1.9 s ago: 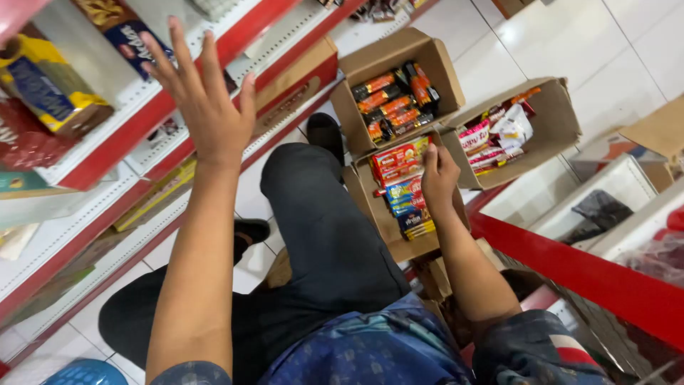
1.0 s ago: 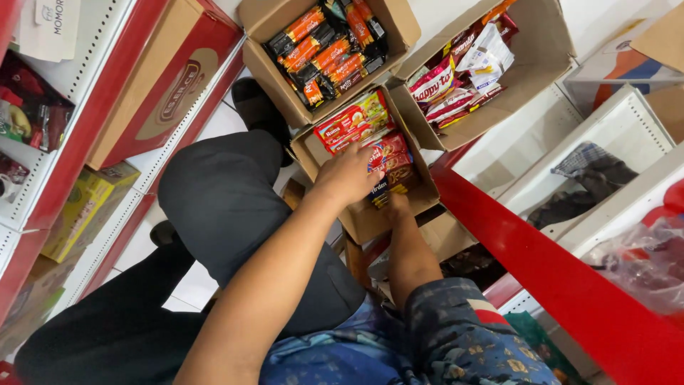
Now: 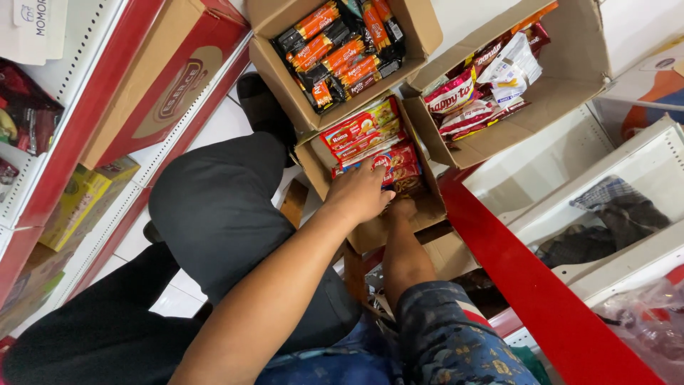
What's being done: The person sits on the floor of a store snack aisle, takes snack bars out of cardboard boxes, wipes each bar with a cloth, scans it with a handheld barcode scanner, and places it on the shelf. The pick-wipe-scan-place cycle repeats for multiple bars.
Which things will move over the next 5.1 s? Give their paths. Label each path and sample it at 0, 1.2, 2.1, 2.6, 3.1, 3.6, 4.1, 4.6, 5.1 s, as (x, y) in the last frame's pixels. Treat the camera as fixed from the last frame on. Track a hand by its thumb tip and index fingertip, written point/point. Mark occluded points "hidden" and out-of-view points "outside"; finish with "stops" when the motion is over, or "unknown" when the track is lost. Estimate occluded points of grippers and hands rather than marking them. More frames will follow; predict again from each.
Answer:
yellow Imperial snack bar: (358, 153) hidden hidden (328, 107) (108, 281) (151, 259) (137, 257) (181, 265) (157, 241)
grey-green checked cloth: hidden hidden hidden outside outside (5, 226) (160, 305) (65, 321) outside
left hand: (391, 196)/(378, 170) (380, 174)/(368, 151) (364, 168)/(351, 155) (336, 134)/(305, 86) (63, 292)/(92, 241) (107, 254)/(136, 220) (90, 250)/(113, 221) (69, 248)/(121, 207) (111, 229)/(121, 204)
right hand: (385, 184)/(389, 189) (390, 168)/(396, 168) (376, 144)/(376, 148) (309, 189)/(318, 172) outside (82, 223)/outside (179, 271)/(168, 262) (150, 302)/(92, 314) outside

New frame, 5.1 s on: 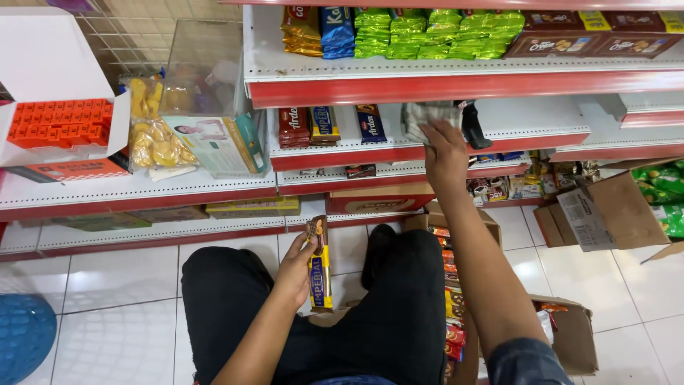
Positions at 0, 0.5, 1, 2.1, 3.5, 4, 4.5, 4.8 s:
yellow Imperial snack bar: (318, 264) (289, 253) (261, 236) (288, 255) (265, 260) (267, 275) (272, 281) (305, 267)
grey-green checked cloth: (427, 120) (413, 115) stops
black handheld barcode scanner: (472, 123) (464, 110) (389, 188) (325, 221) (341, 204) (470, 116) (462, 109) (468, 117)
left hand: (314, 239)/(317, 232) (271, 229)/(297, 220) (231, 212)/(268, 197) (308, 260)/(292, 236) (257, 221)/(256, 210) (265, 233)/(260, 221) (279, 261)/(294, 255) (314, 245)/(322, 247)
right hand: (431, 139)/(425, 121) (463, 129)/(484, 99) (394, 209)/(393, 193) (313, 243)/(317, 221) (350, 225)/(347, 200) (468, 134)/(474, 127) (461, 126)/(474, 112) (364, 212)/(361, 180)

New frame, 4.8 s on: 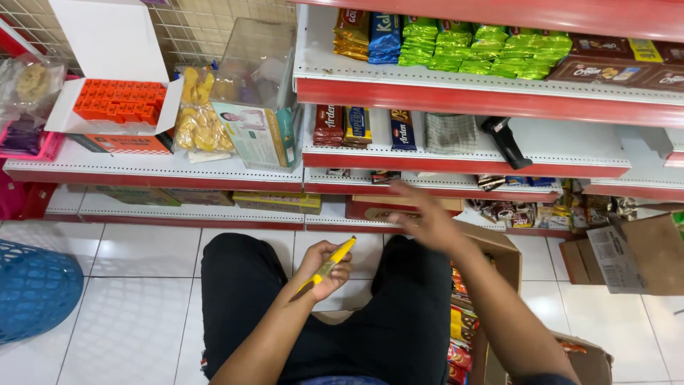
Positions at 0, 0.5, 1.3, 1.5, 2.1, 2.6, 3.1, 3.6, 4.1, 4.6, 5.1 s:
yellow Imperial snack bar: (327, 266) (381, 224) (377, 222) (386, 226) (408, 162) (389, 134) (384, 138) stops
left hand: (338, 246)/(345, 249) (354, 239)/(363, 265) (349, 235)/(347, 226) (376, 250)/(366, 240) (368, 231)/(368, 231) (362, 226)/(363, 228) (360, 223)/(363, 226) (363, 224)/(364, 226) (365, 226)/(366, 229) (436, 259)/(436, 258) (498, 376)/(488, 369)
right hand: (391, 220)/(393, 189) (390, 241)/(387, 233) (388, 246)/(383, 236) (393, 235)/(394, 226) (405, 178)/(408, 168) (379, 149)/(390, 137) (383, 155)/(383, 146) (396, 162)/(405, 132) (395, 170)/(402, 134) (470, 288)/(478, 272) outside

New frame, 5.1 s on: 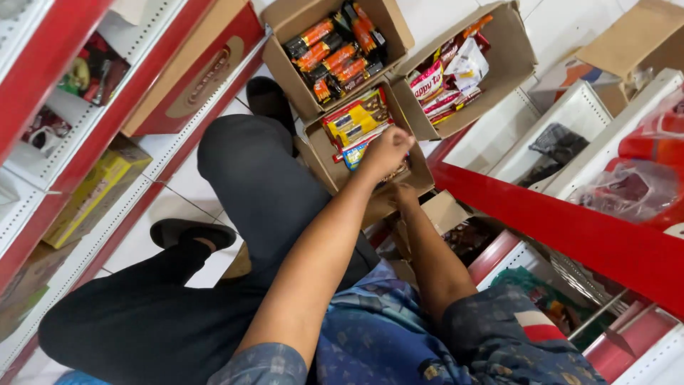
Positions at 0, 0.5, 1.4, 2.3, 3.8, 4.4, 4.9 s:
yellow Imperial snack bar: (358, 120) (358, 120) (358, 120) (363, 131) (215, 246) (198, 241) (205, 168)
grey-green checked cloth: outside outside outside outside (100, 297) (145, 288) (169, 254)
left hand: (413, 140)/(406, 138) (389, 160)/(376, 152) (382, 164)/(367, 158) (361, 146)/(344, 139) (106, 260)/(165, 203) (141, 246)/(158, 210) (149, 161)/(174, 131)
right hand: (392, 181)/(391, 183) (384, 180)/(381, 185) (396, 154)/(403, 159) (371, 154)/(366, 149) (218, 263)/(153, 263) (231, 215)/(207, 195) (246, 207)/(246, 193)

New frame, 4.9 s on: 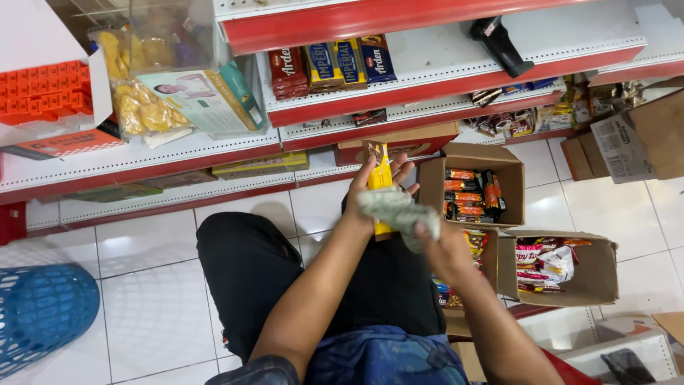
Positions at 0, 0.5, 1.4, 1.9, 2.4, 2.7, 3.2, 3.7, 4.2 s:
yellow Imperial snack bar: (379, 187) (393, 198) (312, 206) (324, 224) (323, 216) (322, 219) (317, 209) (313, 204) (333, 209)
grey-green checked cloth: (399, 211) (421, 61) (427, 46) stops
black handheld barcode scanner: (499, 44) (499, 44) (383, 189) (354, 170) (355, 172) (356, 175) (346, 179) (355, 185) (493, 42)
left hand: (367, 159)/(393, 154) (379, 175)/(390, 165) (293, 171)/(306, 160) (327, 186)/(324, 170) (339, 202)/(328, 184) (336, 202)/(328, 192) (320, 187)/(315, 171) (313, 181)/(302, 165) (310, 186)/(309, 174)
right hand: (418, 225)/(415, 217) (407, 71)/(413, 45) (410, 199)/(407, 180) (343, 191)/(350, 177) (349, 191)/(351, 176) (347, 194)/(351, 180) (358, 182)/(362, 160) (374, 190)/(367, 173) (482, 67)/(510, 41)

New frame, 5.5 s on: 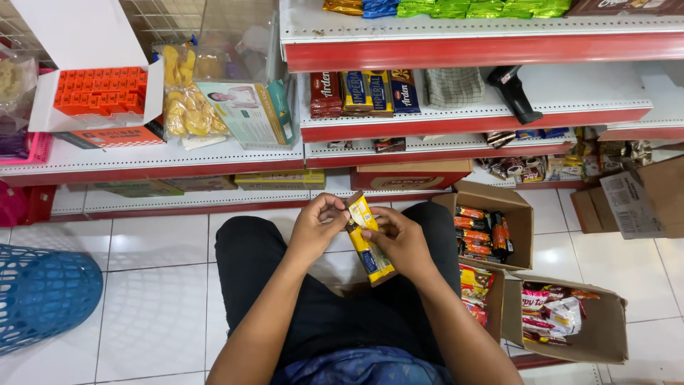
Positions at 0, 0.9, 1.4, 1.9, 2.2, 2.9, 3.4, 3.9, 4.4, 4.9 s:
yellow Imperial snack bar: (369, 238) (377, 256) (388, 248) (413, 210) (421, 207) (451, 122) (402, 81) (406, 101) stops
left hand: (346, 214)/(344, 208) (346, 218)/(339, 217) (347, 211)/(348, 193) (354, 214)/(354, 229) (368, 220)/(370, 233) (370, 134)/(363, 118) (354, 115)/(366, 84) (356, 120)/(364, 90) (440, 213)/(457, 204) (459, 304)/(457, 292)
right hand: (365, 235)/(370, 210) (358, 233)/(367, 216) (372, 235)/(375, 202) (431, 202)/(430, 193) (441, 190)/(440, 185) (431, 146)/(427, 144) (384, 96)/(398, 84) (386, 98)/(397, 89) (474, 253)/(470, 256) (439, 334)/(443, 340)

